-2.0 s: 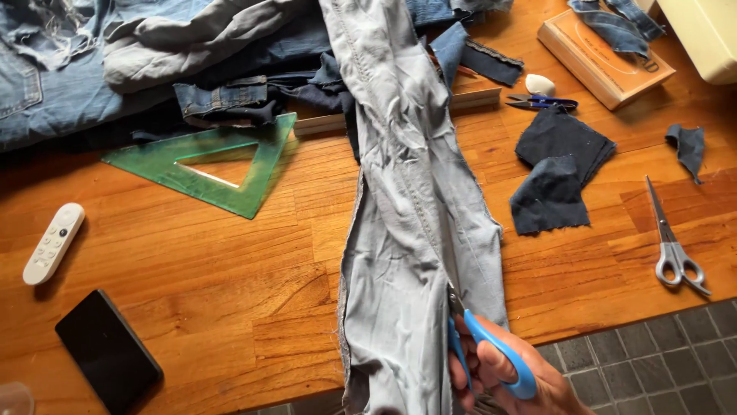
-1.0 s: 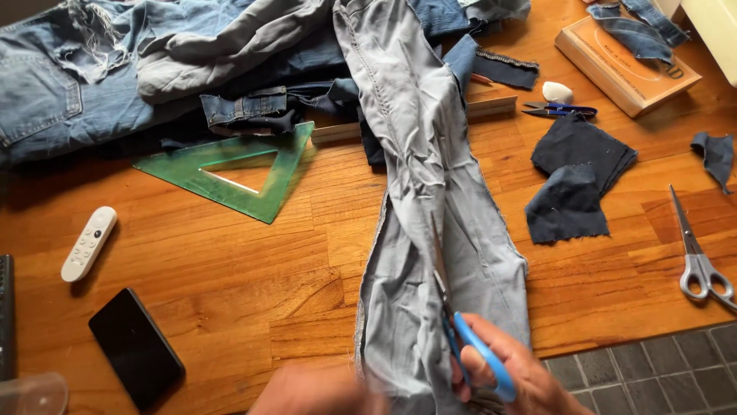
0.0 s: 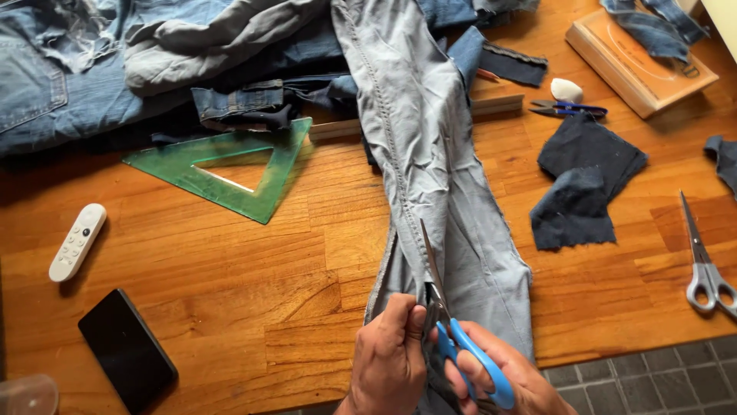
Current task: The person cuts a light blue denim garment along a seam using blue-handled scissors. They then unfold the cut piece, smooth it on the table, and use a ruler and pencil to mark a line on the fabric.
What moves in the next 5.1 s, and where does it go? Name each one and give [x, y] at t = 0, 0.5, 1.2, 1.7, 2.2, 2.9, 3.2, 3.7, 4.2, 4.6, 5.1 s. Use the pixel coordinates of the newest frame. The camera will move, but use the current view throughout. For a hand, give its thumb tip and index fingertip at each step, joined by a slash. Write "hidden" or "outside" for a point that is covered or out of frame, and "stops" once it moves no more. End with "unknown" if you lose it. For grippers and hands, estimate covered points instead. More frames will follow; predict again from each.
blue-handled scissors: [447, 318] [452, 321] [457, 319] [457, 323] [459, 326] [463, 324] [467, 319] [463, 312] [460, 307] [461, 300] [460, 295]
light blue denim garment: [435, 213] [433, 204] [427, 200] [420, 208] [415, 214] [412, 218] [413, 222] [415, 224] [418, 228] [422, 231] [421, 234]
left hand: [418, 312]/[418, 321] [436, 316]/[423, 326] [417, 311]/[398, 309] [418, 309]/[430, 291] [422, 326]/[433, 307] [421, 335]/[435, 320] [424, 354]/[443, 337] [426, 365]/[443, 347] [427, 368]/[440, 360] [439, 381]/[455, 370] [433, 390]/[448, 379]
right hand: [463, 359]/[433, 344] [467, 365]/[440, 342] [472, 358]/[444, 336] [472, 369]/[448, 339] [473, 368]/[449, 335] [474, 362]/[453, 338] [477, 357]/[453, 335] [476, 355]/[453, 327] [473, 352]/[455, 325] [473, 344]/[456, 318] [477, 342]/[457, 311]

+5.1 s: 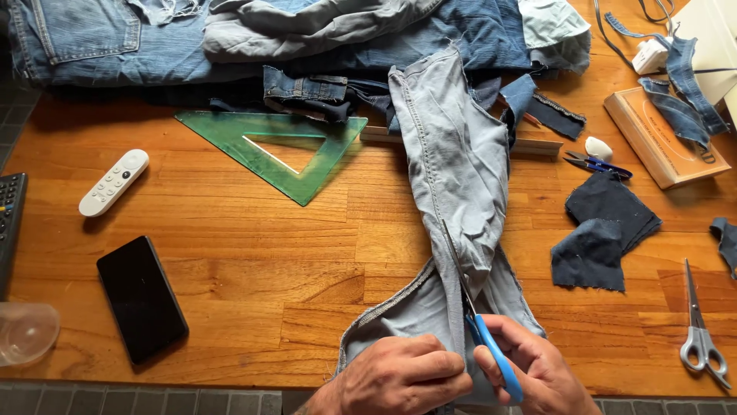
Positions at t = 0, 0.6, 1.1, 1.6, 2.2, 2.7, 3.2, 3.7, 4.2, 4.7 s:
blue-handled scissors: [472, 314] [469, 311] [483, 335] [478, 338] [473, 342] [463, 338] [466, 338] [463, 335] [470, 346] [486, 354]
light blue denim garment: [461, 244] [455, 248] [457, 247] [469, 250] [463, 255] [455, 260] [452, 262] [454, 262] [451, 270] [458, 272]
left hand: [457, 388]/[467, 382] [454, 402]/[464, 396] [409, 266]/[421, 258] [460, 279]/[460, 276] [458, 297]/[433, 311] [450, 312]/[421, 333] [447, 306]/[416, 330] [449, 309]/[419, 331] [426, 284]/[410, 286] [442, 257]/[437, 259]
right hand: [482, 361]/[465, 329] [483, 347]/[461, 320] [487, 383]/[466, 342] unknown

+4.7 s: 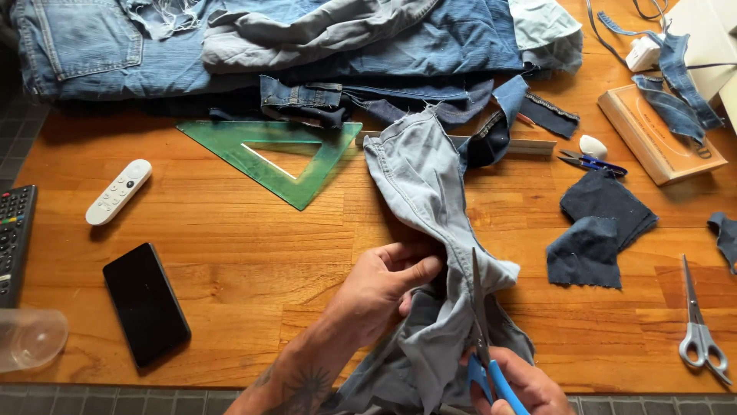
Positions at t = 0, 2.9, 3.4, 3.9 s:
light blue denim garment: [454, 271] [439, 293] [439, 297] [441, 301]
left hand: [437, 257]/[433, 259] [446, 361]/[450, 366] [444, 383]/[459, 378] [438, 392]/[449, 373]

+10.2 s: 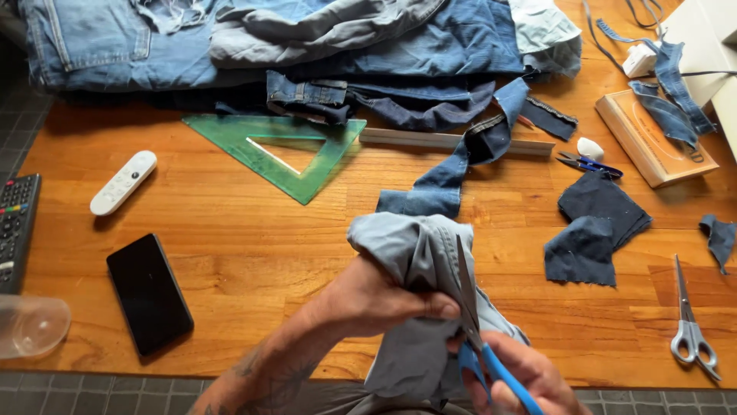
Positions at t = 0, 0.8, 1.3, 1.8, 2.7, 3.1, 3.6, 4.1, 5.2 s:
blue-handled scissors: [476, 339] [472, 307] [474, 319] [472, 311] [463, 304] [464, 305] [459, 293] [459, 300] [464, 296]
light blue denim garment: [426, 288] [422, 256] [420, 239] [424, 249] [420, 250] [414, 244] [414, 240] [411, 242] [411, 265]
left hand: [463, 306]/[459, 296] [452, 275]/[445, 279] [443, 258]/[437, 239] [444, 281]/[443, 273] [452, 278]/[447, 170] [444, 276]/[430, 268] [444, 257]/[435, 228] [444, 268]/[433, 237] [441, 247]/[441, 226]
right hand: [493, 386]/[451, 346] [486, 346]/[454, 309] [483, 362]/[459, 321] [490, 362]/[456, 316] [480, 350]/[447, 301] [472, 345]/[447, 304] [470, 340]/[438, 294] [466, 342]/[443, 304] [467, 339]/[449, 294]

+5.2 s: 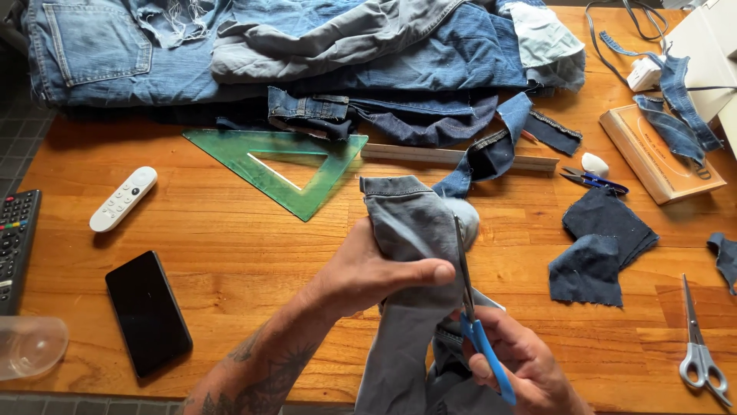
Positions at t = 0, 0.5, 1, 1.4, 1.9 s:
left hand: [448, 271]/[447, 247] [457, 283]/[456, 249] [461, 295]/[430, 274] [464, 299]/[446, 268] [465, 311]/[450, 285]
right hand: [474, 361]/[455, 314] [484, 363]/[447, 305] [484, 356]/[450, 311] [480, 349]/[453, 309] [485, 344]/[456, 310]

